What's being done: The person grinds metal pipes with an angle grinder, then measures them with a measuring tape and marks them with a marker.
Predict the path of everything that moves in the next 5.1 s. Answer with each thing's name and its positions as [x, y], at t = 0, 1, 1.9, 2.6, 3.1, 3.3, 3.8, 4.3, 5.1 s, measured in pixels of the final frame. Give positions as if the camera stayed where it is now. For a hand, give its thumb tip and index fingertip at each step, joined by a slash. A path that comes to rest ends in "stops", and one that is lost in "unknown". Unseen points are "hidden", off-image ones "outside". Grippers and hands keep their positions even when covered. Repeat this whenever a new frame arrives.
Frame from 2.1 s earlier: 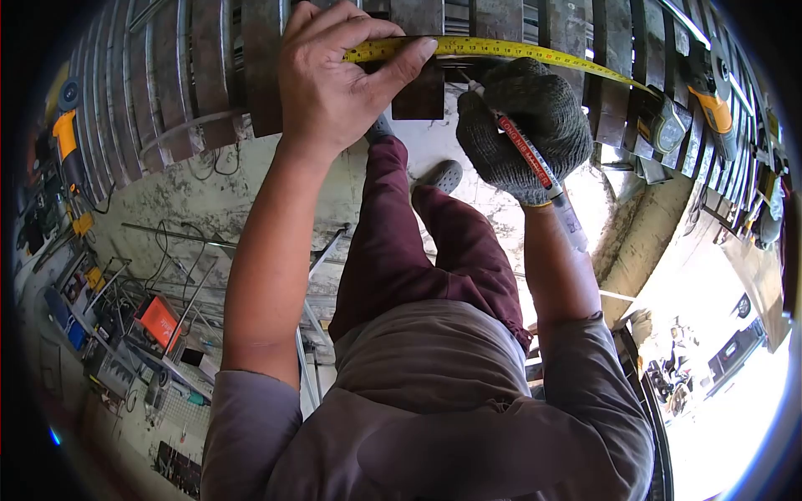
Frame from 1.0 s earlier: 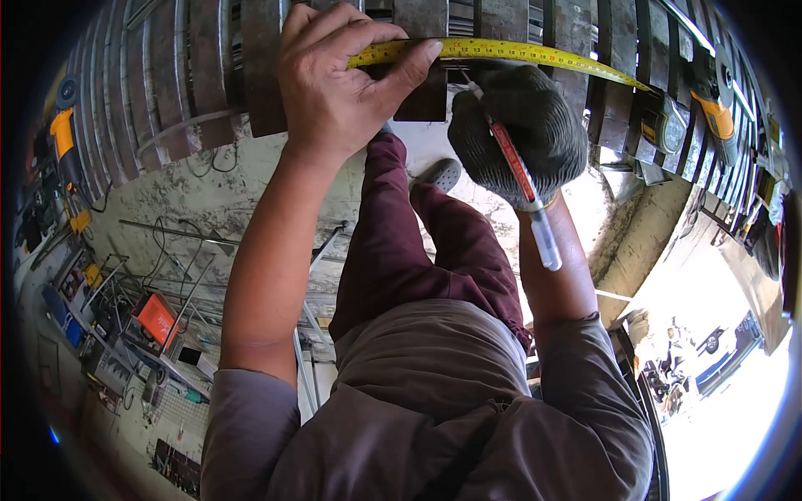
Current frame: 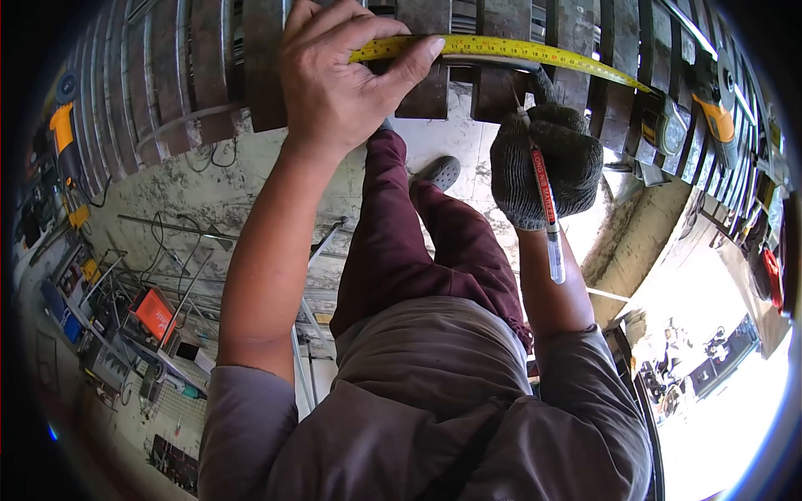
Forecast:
red and white marker: [544, 188] [543, 190] [545, 190] [547, 185] [551, 185] [551, 181] [549, 184] [549, 183] [516, 160]
right hand: [532, 141]/[521, 129] [522, 144]/[514, 128] [496, 148]/[498, 127] [508, 133]/[521, 113] [512, 131]/[523, 120] [514, 117]/[527, 110] [511, 122]/[522, 117] [510, 136]/[518, 118] [456, 101]/[477, 87]

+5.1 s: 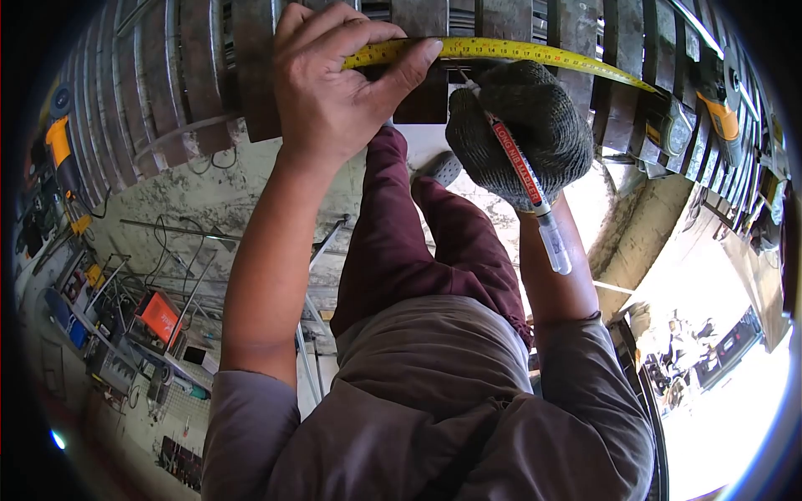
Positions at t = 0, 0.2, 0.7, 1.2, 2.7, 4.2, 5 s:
yellow measuring tape: [536, 53] [537, 53] [535, 51] [535, 50] [534, 51] [552, 17] [540, 19]
red and white marker: [520, 168] [514, 169] [508, 165] [508, 165] [512, 169] [643, 114] [649, 110]
short steel pipe: [464, 64] [464, 64] [464, 64] [464, 64] [464, 64] [476, 42] hidden
left hand: [440, 43]/[397, 41] [438, 43]/[397, 41] [434, 51]/[398, 35] [433, 51]/[399, 36] [433, 51]/[398, 34] [444, 56]/[444, 11] unknown
right hand: [458, 107]/[479, 93] [450, 106]/[475, 92] [435, 114]/[461, 99] [435, 116]/[457, 95] [442, 106]/[460, 89] [659, 98]/[680, 84] [659, 85]/[682, 80]

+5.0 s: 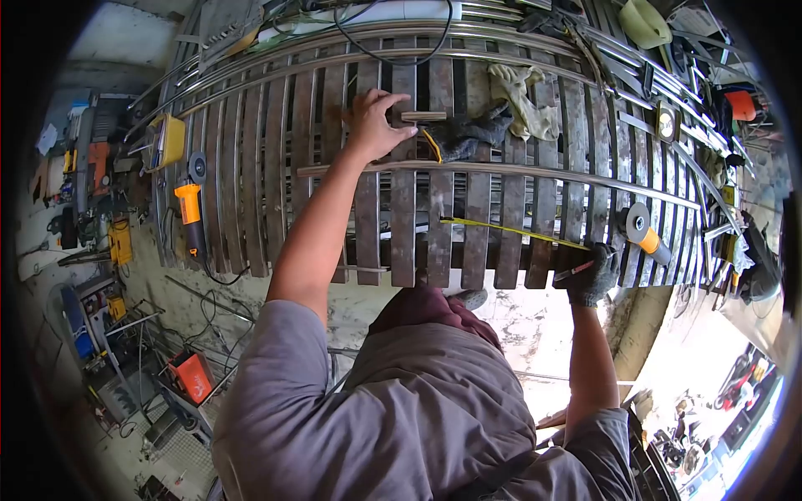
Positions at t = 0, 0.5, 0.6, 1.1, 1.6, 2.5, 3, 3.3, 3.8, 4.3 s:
yellow measuring tape: [526, 233] [536, 234] [535, 235] [522, 239] [551, 241] [523, 217] [527, 214] [528, 213] [528, 222] [524, 252]
red and white marker: [575, 269] [577, 271] [577, 270] [573, 270] [570, 269] [575, 262] [576, 261] [577, 260] [586, 274] [591, 280]
short steel pipe: hidden outside outside [542, 1] [528, 57] [476, 259] [474, 263] [471, 263] [463, 264] [463, 264]
left hand: [411, 130]/[407, 100] [423, 94]/[419, 69] [459, 59]/[461, 39] outside [517, 65]/[505, 43] [473, 261]/[469, 240] [474, 261]/[464, 244] [469, 259]/[462, 245] [453, 258]/[437, 234] [448, 248]/[449, 238]
right hand: [583, 253]/[595, 247] [592, 253]/[596, 248] [594, 252]/[596, 248] [580, 259]/[586, 248] [573, 267]/[589, 250] [584, 251]/[591, 248] [577, 249]/[590, 249] [579, 249]/[589, 249] [583, 258]/[597, 260] [587, 265]/[601, 265]

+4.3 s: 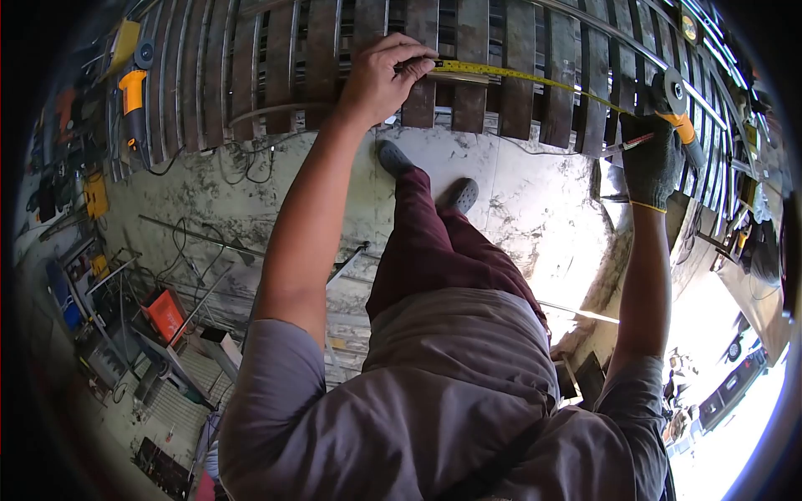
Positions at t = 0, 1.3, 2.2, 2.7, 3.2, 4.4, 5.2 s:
yellow measuring tape: [541, 80] [555, 79] [553, 78] [553, 81] [503, 67] [499, 55] [489, 55]
red and white marker: [629, 143] [484, 95] [479, 94] [475, 91] [536, 117] [477, 123] [471, 120]
left hand: [431, 62]/[433, 52] [429, 58]/[431, 52] [437, 61]/[436, 50] [448, 53]/[459, 46] [462, 66]/[461, 52] [460, 57]/[454, 50] [461, 56]/[456, 52]
right hand: [624, 121]/[642, 124] [467, 86]/[474, 55] [463, 73]/[473, 51] [469, 60]/[470, 48] [504, 85]/[506, 67] [443, 107]/[437, 90] [438, 107]/[434, 83]

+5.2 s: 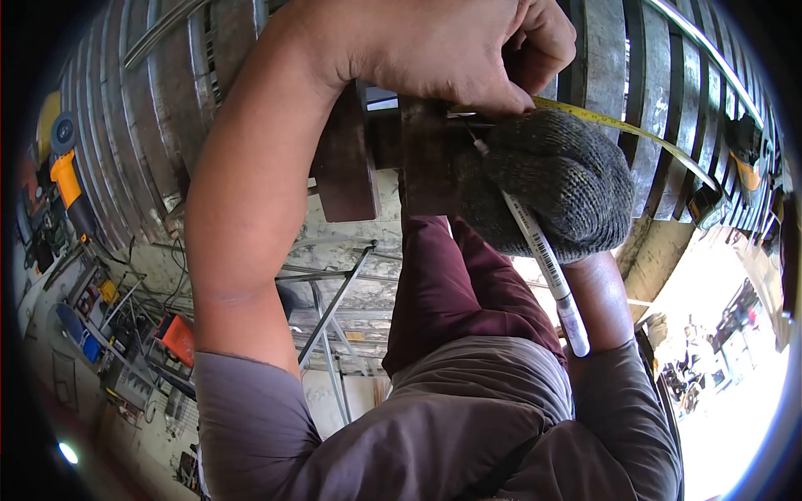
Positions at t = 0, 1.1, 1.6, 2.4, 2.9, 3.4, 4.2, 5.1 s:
yellow measuring tape: [589, 115] [587, 111] [586, 111] [582, 109] [585, 111] [629, 106] [540, 101] [540, 98]
red and white marker: [535, 240] [527, 238] [527, 237] [524, 237] [532, 243] [634, 213] [567, 161] [561, 166]
left hand: [527, 103]/[517, 93] [526, 99]/[508, 87] [528, 100]/[509, 88] [525, 100]/[513, 90] [525, 102]/[511, 88] [546, 73]/[515, 53] [433, 82]/[413, 82] [461, 67]/[417, 69]
right hand: [471, 191]/[466, 159] [473, 180]/[470, 153] [472, 178]/[473, 149] [475, 178]/[480, 149] [483, 180]/[492, 149] [574, 139]/[619, 114] [520, 137]/[555, 94] [522, 130]/[570, 105]

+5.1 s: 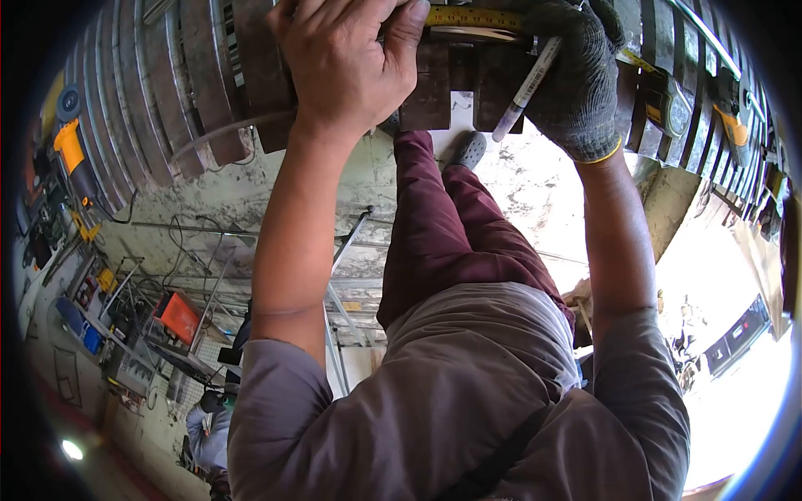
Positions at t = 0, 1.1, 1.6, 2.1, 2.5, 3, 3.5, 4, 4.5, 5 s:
left hand: outside/[406, 3] outside/[404, 6] [423, 4]/[405, 6] [422, 10]/[403, 13] [418, 10]/[402, 11] [422, 6]/[404, 10] [420, 14]/[401, 10] [419, 4]/[403, 5] stops
right hand: [497, 51]/[535, 26] [486, 62]/[522, 14] [497, 55]/[520, 12] [501, 62]/[528, 19] [498, 73]/[526, 14] [502, 59]/[533, 23] [502, 57]/[532, 22] [496, 68]/[525, 20] stops

